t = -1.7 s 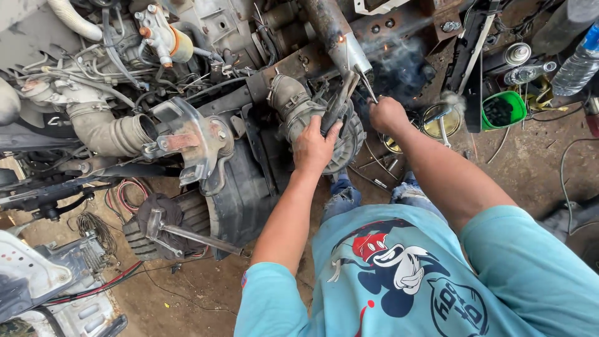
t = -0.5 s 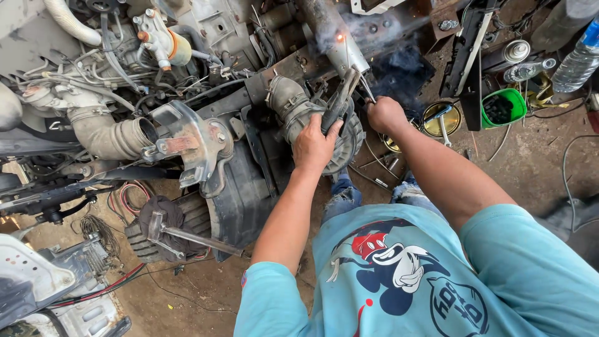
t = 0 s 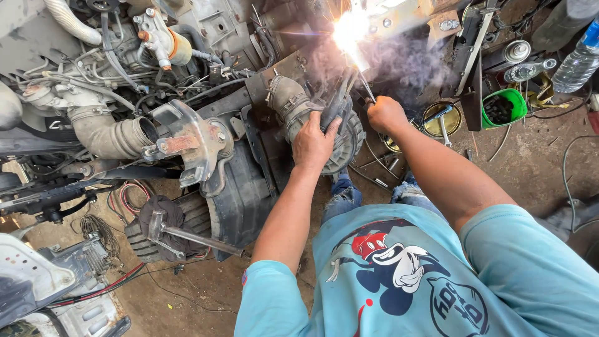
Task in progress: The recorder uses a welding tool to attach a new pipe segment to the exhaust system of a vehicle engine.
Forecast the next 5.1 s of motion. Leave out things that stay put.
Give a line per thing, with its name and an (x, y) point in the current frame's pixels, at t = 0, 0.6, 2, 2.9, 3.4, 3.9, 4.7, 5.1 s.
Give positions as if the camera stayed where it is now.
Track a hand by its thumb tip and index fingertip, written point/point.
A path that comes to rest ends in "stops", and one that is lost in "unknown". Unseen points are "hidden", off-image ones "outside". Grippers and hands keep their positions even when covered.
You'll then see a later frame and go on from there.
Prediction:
black welding electrode holder: (337, 98) (339, 98) (341, 97) (340, 95) (343, 95) (341, 94) (354, 91) (350, 89)
metal pliers: (368, 91) (365, 91) (364, 92) (364, 93) (363, 95) (361, 95) (356, 98) (353, 99)
left hand: (339, 120)/(320, 115) (341, 121)/(321, 117) (342, 119)/(322, 118) (341, 118)/(321, 115) (344, 118)/(324, 117) (343, 116)/(323, 116) (350, 121)/(334, 109) (350, 119)/(334, 102)
right hand: (367, 100)/(376, 109) (366, 101)/(373, 108) (363, 101)/(372, 111) (362, 102)/(372, 113) (362, 102)/(370, 111) (360, 102)/(368, 113) (358, 114)/(361, 110) (355, 111)/(358, 114)

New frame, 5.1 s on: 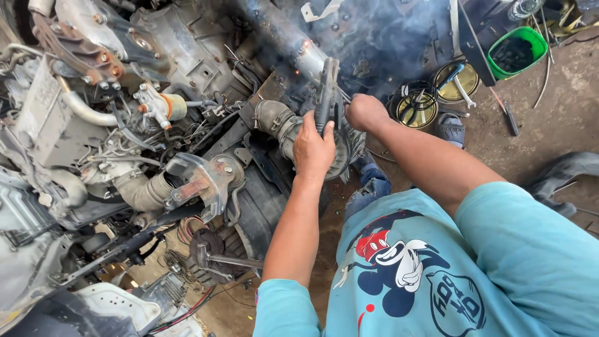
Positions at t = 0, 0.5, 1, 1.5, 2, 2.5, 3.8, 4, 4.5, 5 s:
right hand: (348, 108)/(355, 109) (347, 109)/(354, 110) (346, 111)/(353, 111) (344, 112)/(351, 110) (346, 113)/(352, 113) (347, 112)/(351, 114) (345, 114)/(352, 116) (348, 121)/(351, 113) (347, 120)/(350, 113) (345, 125)/(350, 121)

